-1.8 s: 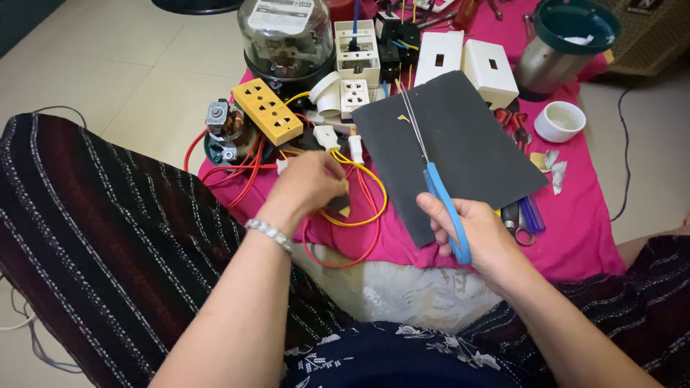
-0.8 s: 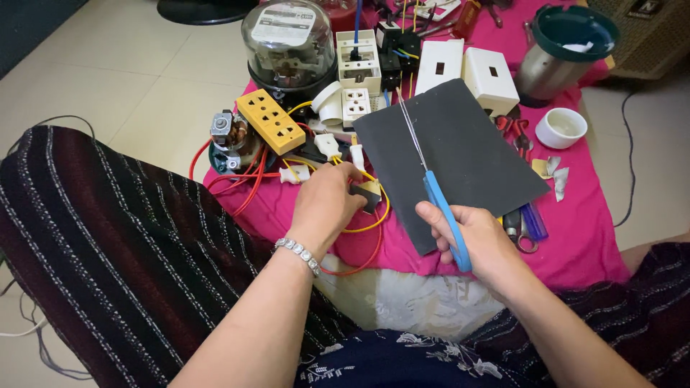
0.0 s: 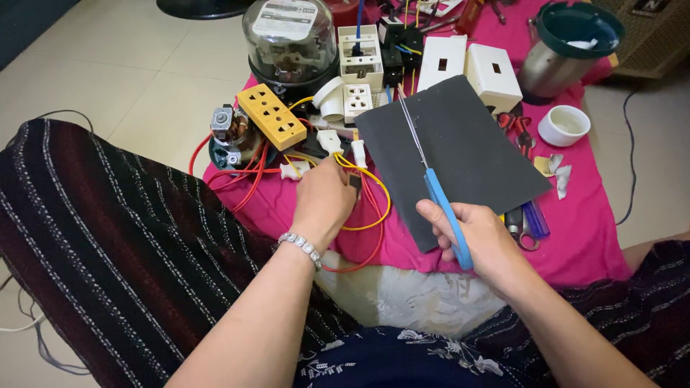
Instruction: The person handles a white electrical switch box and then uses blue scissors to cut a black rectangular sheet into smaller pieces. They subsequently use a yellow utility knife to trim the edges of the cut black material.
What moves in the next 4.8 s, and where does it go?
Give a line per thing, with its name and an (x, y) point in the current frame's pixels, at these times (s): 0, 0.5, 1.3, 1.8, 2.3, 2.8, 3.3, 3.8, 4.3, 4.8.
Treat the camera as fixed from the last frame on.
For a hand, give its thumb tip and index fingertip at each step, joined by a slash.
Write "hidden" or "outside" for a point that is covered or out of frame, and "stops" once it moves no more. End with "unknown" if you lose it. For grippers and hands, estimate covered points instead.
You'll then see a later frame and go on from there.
blue-handled scissors: (429, 174) (430, 174) (432, 169) (437, 165) (413, 182) (398, 212) (390, 202) (393, 202) (393, 199) (396, 195)
large black sheet: (453, 158) (453, 158) (447, 151) (431, 117) (370, 85) (363, 68) (384, 81) (388, 80) (389, 79) (403, 80)
left hand: (351, 183)/(346, 190) (365, 185)/(355, 180) (403, 188)/(397, 191) (355, 142)/(357, 132) (310, 122)/(306, 116) (296, 108)/(295, 100) (320, 122)/(320, 115) stops
right hand: (421, 206)/(437, 239) (421, 206)/(438, 239) (422, 202)/(435, 234) (434, 188)/(435, 226) (419, 213)/(416, 246) (426, 240)/(420, 288) (402, 230)/(397, 270) (402, 228)/(401, 267) (402, 231)/(402, 264) (400, 223)/(408, 259)

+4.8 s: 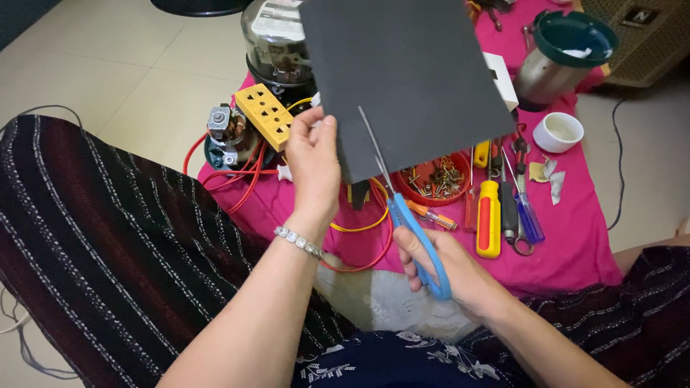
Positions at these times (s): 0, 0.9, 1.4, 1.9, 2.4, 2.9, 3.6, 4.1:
blue-handled scissors: (395, 197) (416, 186) (420, 182) (403, 195) (398, 197) (398, 192) (402, 170) (395, 169)
large black sheet: (404, 82) (447, 87) (420, 104) (402, 135) (397, 129) (405, 140) (417, 123) (420, 120)
left hand: (325, 122)/(322, 114) (360, 132)/(360, 123) (371, 137)/(370, 125) (349, 124)/(341, 121) (344, 125)/(343, 121) (346, 137)/(350, 128) (353, 128)/(360, 123) (353, 122)/(349, 117)
right hand: (398, 225)/(405, 261) (412, 209)/(409, 248) (417, 206)/(416, 245) (397, 220)/(403, 260) (396, 226)/(409, 262) (440, 191)/(410, 268) (412, 189)/(385, 226) (397, 195)/(397, 242)

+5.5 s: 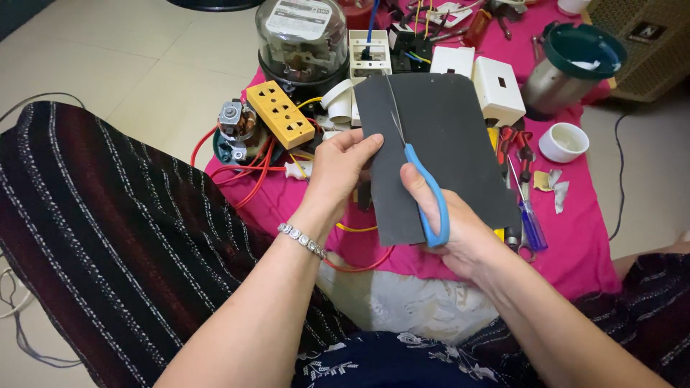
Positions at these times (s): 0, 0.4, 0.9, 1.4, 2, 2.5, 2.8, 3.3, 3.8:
blue-handled scissors: (409, 151) (404, 134) (399, 135) (392, 139) (367, 162) (367, 167) (386, 157) (359, 139) (350, 123)
large black sheet: (438, 156) (439, 155) (439, 159) (434, 161) (454, 166) stops
long black strip: hidden hidden hidden hidden (328, 139) (343, 146) (341, 147) (366, 186) (365, 179)
left hand: (380, 137)/(377, 135) (383, 141)/(378, 138) (381, 147)/(375, 144) (372, 150)/(367, 149) (327, 122)/(328, 124) (341, 132)/(343, 129) (333, 130)/(333, 122) (374, 137)/(372, 157) (358, 123)/(366, 142)
right hand: (412, 165)/(387, 204) (399, 130)/(409, 193) (384, 132)/(402, 188) (379, 142)/(404, 192) (368, 204)/(386, 219) (384, 212)/(395, 198) (412, 197)/(422, 183) (383, 183)/(391, 166) (494, 166)/(525, 153)

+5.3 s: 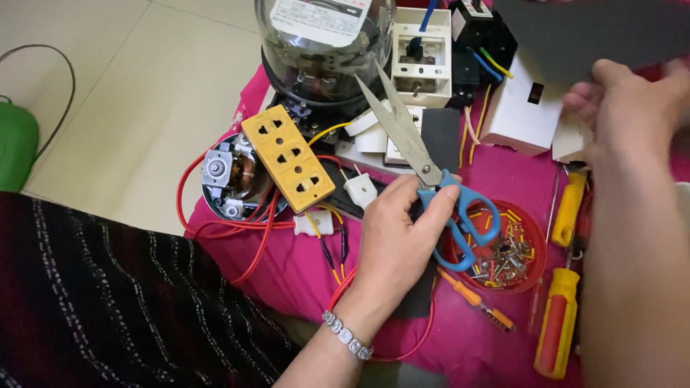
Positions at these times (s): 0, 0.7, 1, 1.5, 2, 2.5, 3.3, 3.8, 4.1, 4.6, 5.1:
blue-handled scissors: (433, 178) (443, 189) (454, 202) (443, 205) (472, 251) (599, 266) outside (603, 282) (490, 341) (458, 343) (463, 332)
long black strip: (427, 216) (435, 227) (442, 242) (437, 279) (480, 332) outside (580, 274) (459, 232) (457, 220) (500, 254) (536, 266)
left hand: (450, 196)/(452, 185) (458, 208)/(457, 199) (468, 224)/(471, 211) (465, 224)/(445, 232) (513, 301)/(482, 296) (522, 347)/(535, 324) (490, 309)/(471, 272) (415, 248)/(401, 205) (387, 214)/(385, 196) (404, 235)/(405, 223) (417, 253)/(420, 238)
right hand: (615, 67)/(681, 58) (565, 100)/(570, 98) (567, 101)/(581, 88) (487, 281)/(487, 256) (466, 335)/(481, 299) (506, 327)/(509, 304) (601, 271)/(633, 275) (530, 355)/(534, 333) outside outside (467, 377)/outside

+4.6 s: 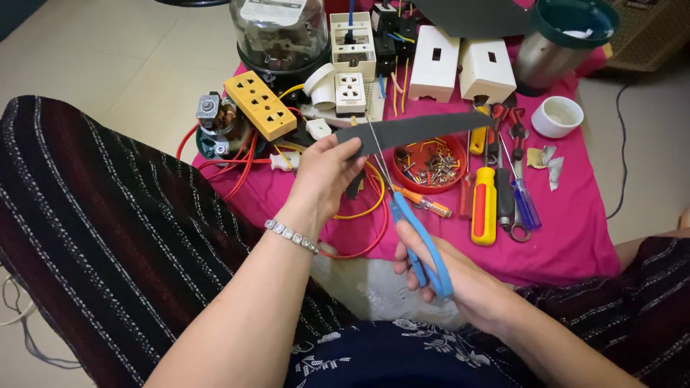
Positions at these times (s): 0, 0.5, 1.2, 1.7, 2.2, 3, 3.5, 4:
blue-handled scissors: (396, 196) (400, 190) (400, 191) (399, 191) (396, 195) (412, 181) (410, 179) (414, 174)
long black strip: (413, 129) (436, 130) (433, 136) (431, 139) (416, 149) (444, 156) stops
small black square piece: hidden hidden hidden hidden hidden (323, 137) (351, 175) (360, 176)
left hand: (353, 142)/(354, 137) (363, 152)/(366, 146) (365, 155)/(369, 150) (365, 157)/(369, 151) (359, 160)/(362, 154) (314, 140)/(322, 123) (339, 170)/(331, 163) (353, 167)/(344, 172)
right hand: (404, 225)/(397, 263) (405, 218)/(399, 255) (407, 218)/(398, 257) (406, 216)/(399, 257) (398, 226)/(406, 259) (413, 199)/(410, 240) stops

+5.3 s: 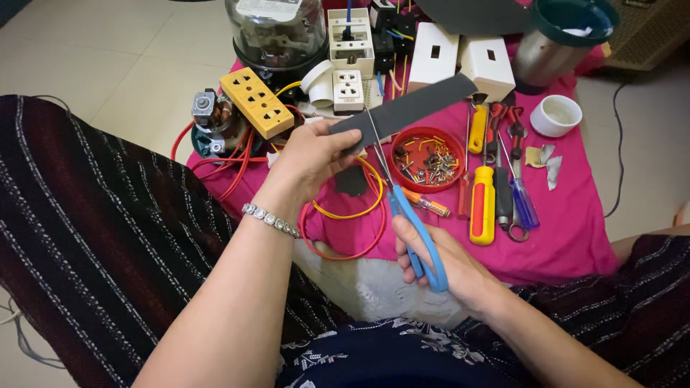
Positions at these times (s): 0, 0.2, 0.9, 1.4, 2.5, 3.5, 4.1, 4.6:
blue-handled scissors: (394, 190) (392, 189) (395, 190) (395, 191) (393, 193) (398, 186) (407, 181) (396, 187)
long black strip: (402, 112) (406, 118) (411, 130) (409, 130) (394, 153) (410, 158) (410, 155) (347, 77)
left hand: (359, 133)/(351, 128) (363, 139)/(355, 134) (368, 148)/(362, 143) (365, 148)/(360, 144) (361, 167)/(364, 156) (347, 178)/(341, 169) (386, 184)/(369, 167) (326, 105)/(319, 103)

